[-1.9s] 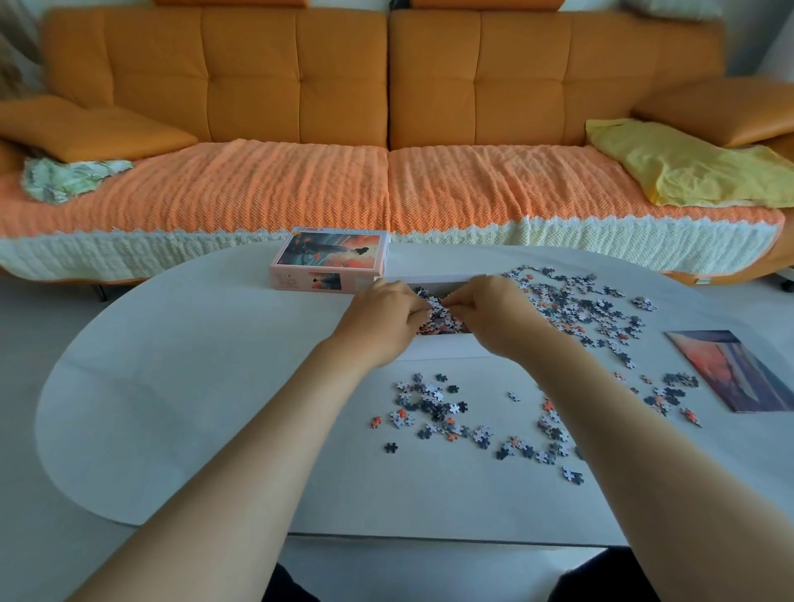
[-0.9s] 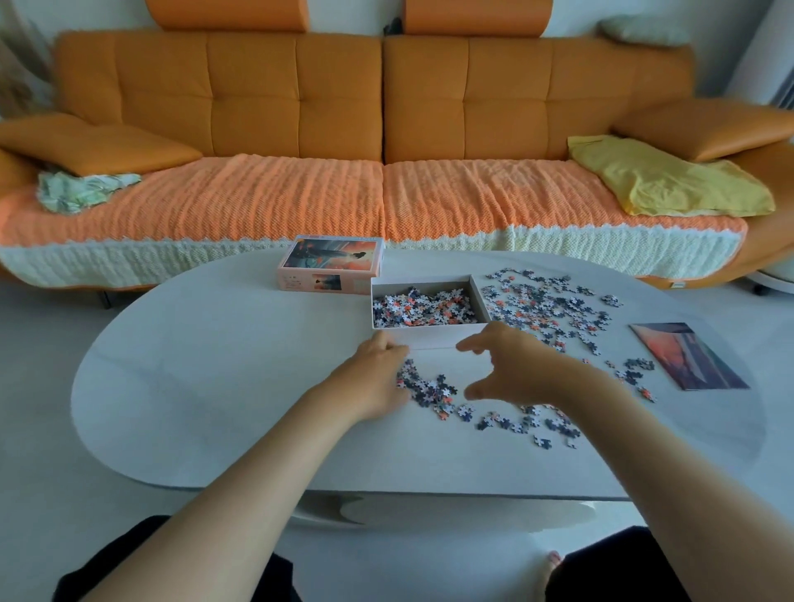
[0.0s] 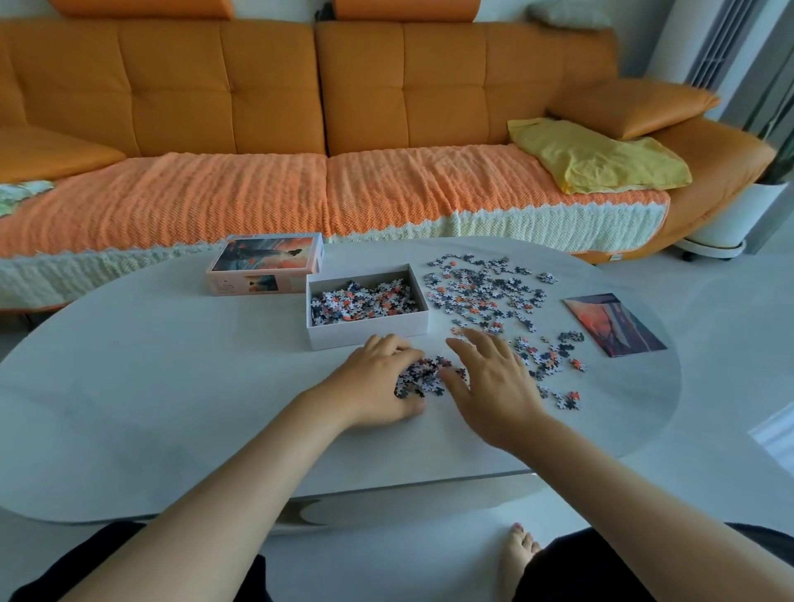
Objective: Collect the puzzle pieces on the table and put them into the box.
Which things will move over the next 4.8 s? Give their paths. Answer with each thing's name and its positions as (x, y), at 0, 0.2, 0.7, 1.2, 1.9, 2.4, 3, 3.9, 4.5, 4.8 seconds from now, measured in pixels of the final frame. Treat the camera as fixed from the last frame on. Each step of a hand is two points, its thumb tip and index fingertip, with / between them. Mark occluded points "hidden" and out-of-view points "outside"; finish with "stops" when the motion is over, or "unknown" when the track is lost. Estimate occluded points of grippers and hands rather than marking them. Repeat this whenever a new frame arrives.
bunch of puzzle pieces: (427, 377) (420, 375) (394, 384) (384, 378) (379, 372) (363, 297) (386, 386) (388, 378) (373, 370) (370, 336)
left hand: (427, 396)/(425, 344) (423, 392)/(424, 351) (391, 417)/(383, 346) (384, 403)/(374, 342) (365, 366)/(371, 364) (348, 294)/(352, 287) (328, 400)/(333, 384) (375, 382)/(372, 350) (371, 381)/(368, 365) (366, 351)/(363, 341)
right hand: (443, 365)/(450, 335) (428, 379)/(440, 340) (409, 355)/(396, 334) (386, 377)/(382, 332) (393, 366)/(378, 357) (380, 290)/(377, 287) (375, 359)/(363, 352) (396, 379)/(392, 337) (375, 374)/(369, 362) (372, 347)/(370, 341)

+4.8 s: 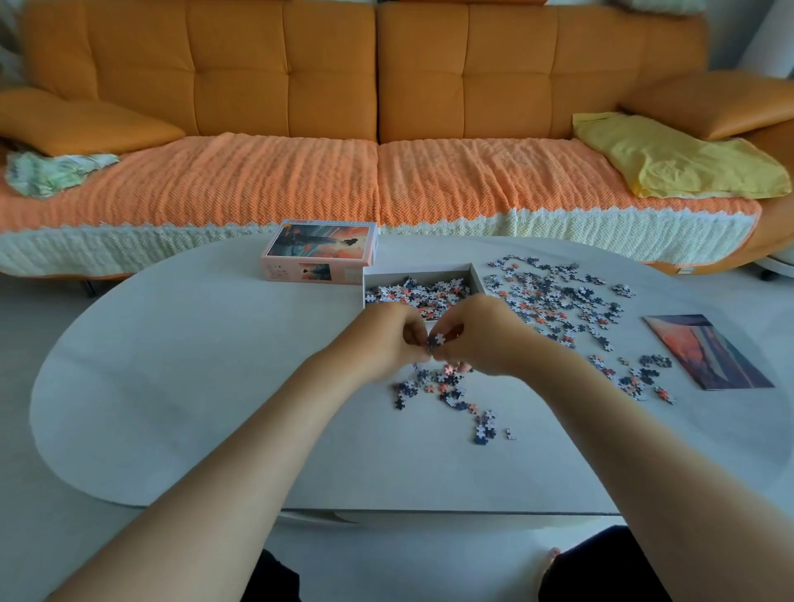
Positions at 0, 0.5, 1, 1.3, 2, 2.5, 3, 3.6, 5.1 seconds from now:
bunch of puzzle pieces: (433, 340) (418, 292) (443, 386) (443, 386) (443, 386) (442, 387) (460, 392) (429, 385) (418, 370)
left hand: (426, 356)/(424, 346) (404, 294)/(409, 291) (393, 326)/(391, 315) (401, 333)/(402, 315) (393, 329)/(401, 315) (397, 383)/(415, 374) (480, 413)/(467, 362) (421, 391)/(426, 357) (414, 377)/(414, 366)
right hand: (434, 353)/(432, 345) (440, 289)/(432, 282) (412, 316)/(401, 308) (404, 329)/(401, 312) (454, 316)/(433, 308) (484, 372)/(449, 357) (491, 414)/(480, 400) (459, 374)/(444, 365) (425, 377)/(421, 370)

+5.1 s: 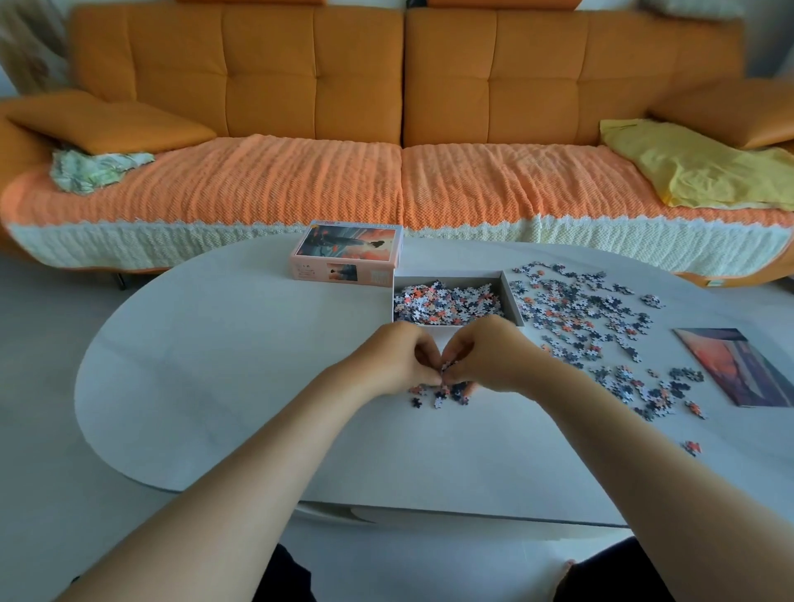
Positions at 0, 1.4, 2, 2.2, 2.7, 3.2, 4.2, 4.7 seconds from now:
bunch of puzzle pieces: (444, 372) (446, 391) (442, 387) (441, 390) (450, 321) (448, 300) (437, 386) (433, 384)
left hand: (440, 379)/(440, 368) (431, 400)/(427, 366) (440, 395)/(438, 378) (440, 398)/(438, 383) (452, 329)/(446, 323) (443, 308)/(449, 297) (429, 401)/(436, 374) (433, 397)/(430, 383)
right hand: (451, 380)/(448, 372) (468, 400)/(458, 357) (448, 399)/(442, 383) (449, 400)/(451, 388) (462, 332)/(456, 328) (483, 293)/(463, 292) (440, 401)/(446, 381) (442, 393)/(437, 387)

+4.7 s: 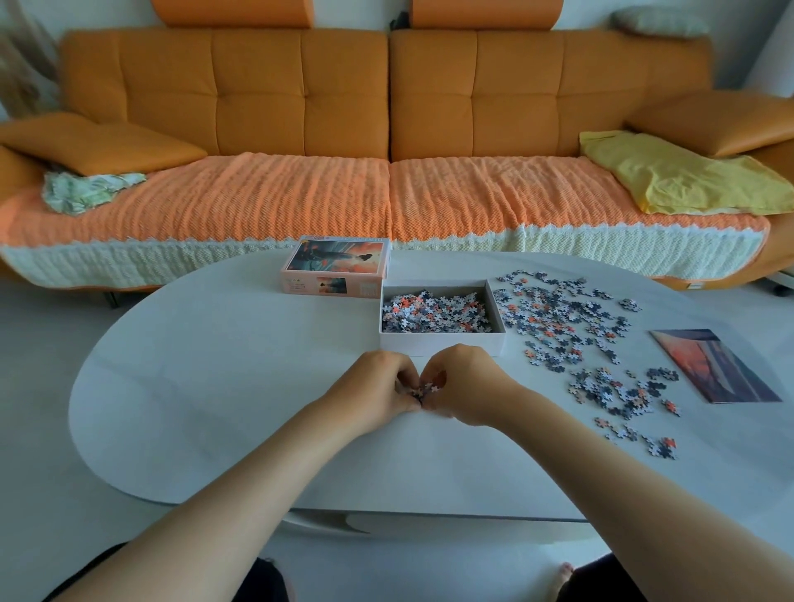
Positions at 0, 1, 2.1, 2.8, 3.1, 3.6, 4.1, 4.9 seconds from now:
bunch of puzzle pieces: (421, 391) (424, 309) (422, 392) (445, 397) (427, 399) (425, 397) (437, 315) hidden
bunch of puzzle pieces: (620, 392) (620, 392) (620, 392) (620, 392) (620, 392) (620, 392) (620, 392) (650, 395)
left hand: (420, 404)/(417, 390) (413, 319)/(418, 306) (414, 396)/(419, 391) (427, 313)/(438, 312) (413, 395)/(414, 386) (403, 370)/(405, 363) (425, 314)/(422, 328) (612, 430)/(593, 359)
right hand: (429, 399)/(424, 394) (454, 307)/(435, 301) (433, 393)/(428, 395) (441, 398)/(438, 396) (445, 397)/(442, 398) (427, 401)/(419, 402) (451, 317)/(442, 317) (599, 383)/(621, 354)

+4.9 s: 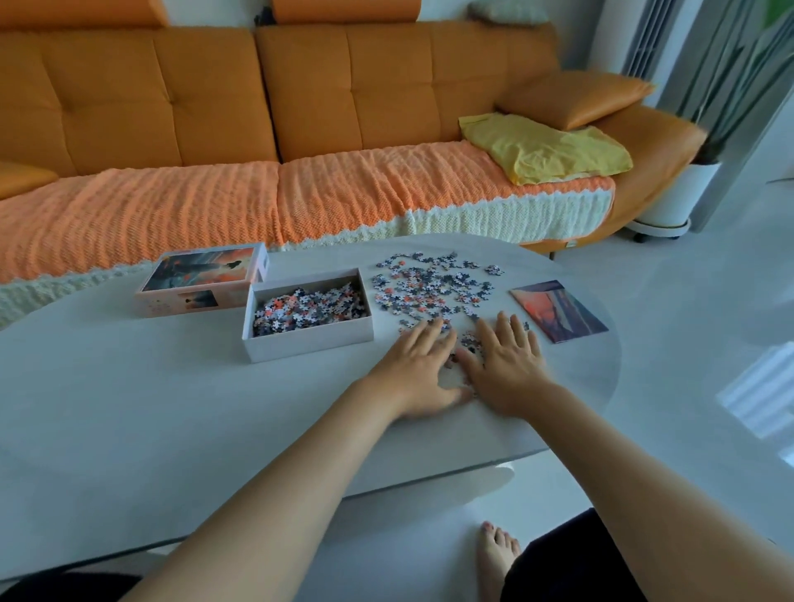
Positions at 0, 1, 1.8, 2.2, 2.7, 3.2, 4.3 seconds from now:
bunch of puzzle pieces: (464, 348) (457, 345) (431, 352) (426, 352) (426, 361) (363, 385) (332, 392)
left hand: (470, 386)/(453, 325) (449, 331)/(437, 290) (393, 319)/(389, 285) (394, 312)/(394, 275) (416, 355)/(417, 315) (374, 392)/(371, 341) (299, 343)/(302, 307)
right hand: (459, 346)/(480, 316) (466, 303)/(458, 288) (424, 323)/(417, 317) (419, 322)/(425, 297) (434, 334)/(432, 313) (373, 358)/(369, 343) (340, 329)/(322, 311)

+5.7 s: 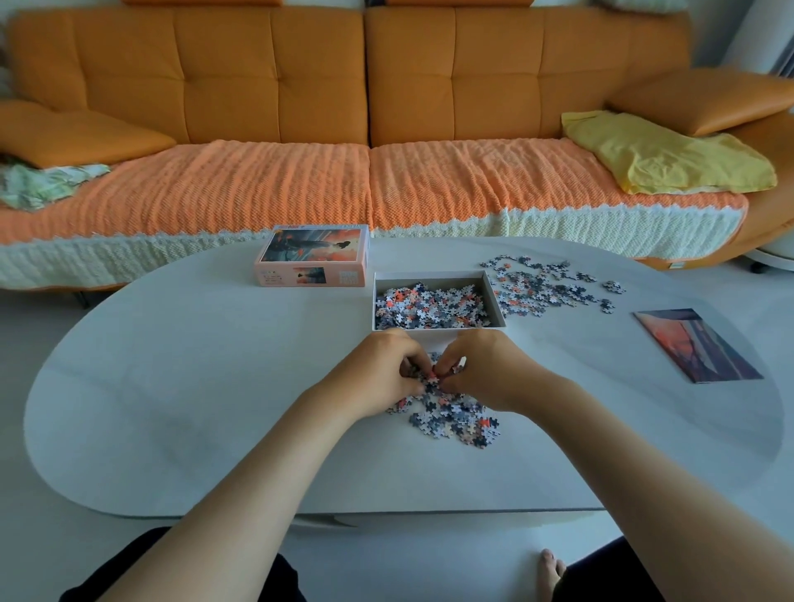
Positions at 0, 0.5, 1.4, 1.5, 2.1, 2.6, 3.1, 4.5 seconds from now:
bunch of puzzle pieces: (431, 382) (425, 298) (419, 385) (424, 382) (417, 379) (427, 299) (442, 402) (434, 385)
left hand: (423, 386)/(431, 372) (408, 298)/(415, 288) (412, 396)/(413, 368) (412, 397)/(414, 365) (406, 386)/(411, 380) (409, 303)/(417, 299) (414, 329)/(420, 328) (432, 398)/(436, 370)
right hand: (440, 384)/(433, 372) (445, 292)/(443, 280) (430, 386)/(412, 369) (436, 381)/(422, 357) (432, 378)/(421, 375) (443, 292)/(437, 285) (446, 313)/(433, 311) (436, 405)/(433, 369)

